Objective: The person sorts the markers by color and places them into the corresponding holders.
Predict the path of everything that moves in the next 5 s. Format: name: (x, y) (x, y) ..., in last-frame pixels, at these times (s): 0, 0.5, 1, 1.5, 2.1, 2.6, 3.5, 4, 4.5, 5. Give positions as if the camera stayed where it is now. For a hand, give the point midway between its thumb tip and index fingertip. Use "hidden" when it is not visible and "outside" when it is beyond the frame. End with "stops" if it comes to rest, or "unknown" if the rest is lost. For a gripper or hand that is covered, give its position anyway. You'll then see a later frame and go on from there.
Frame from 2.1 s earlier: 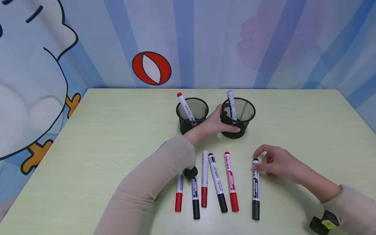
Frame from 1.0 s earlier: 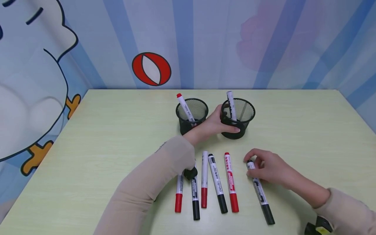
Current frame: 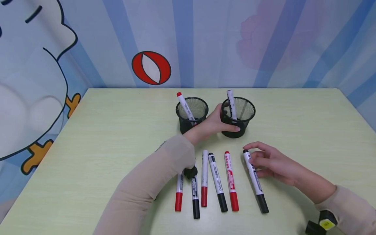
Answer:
white marker with black cap: (256, 181) (257, 176) (262, 157) (265, 149) (269, 136) (265, 125) (263, 110) (262, 105) (259, 101) (256, 95)
right hand: (241, 151) (243, 146) (252, 130) (256, 122) (261, 111) (259, 100) (258, 88) (259, 84) (256, 80) (253, 75)

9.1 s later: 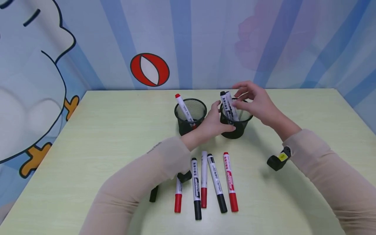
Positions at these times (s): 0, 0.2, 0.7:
right hand: (229, 97) (231, 96) (237, 101)

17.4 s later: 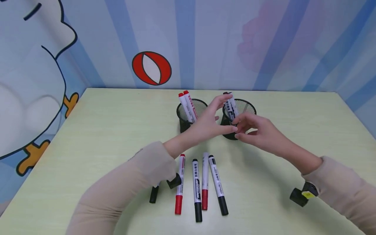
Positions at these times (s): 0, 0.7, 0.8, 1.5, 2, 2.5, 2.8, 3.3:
right hand: (230, 130) (225, 145) (224, 146) (219, 153) (211, 157) (209, 159) stops

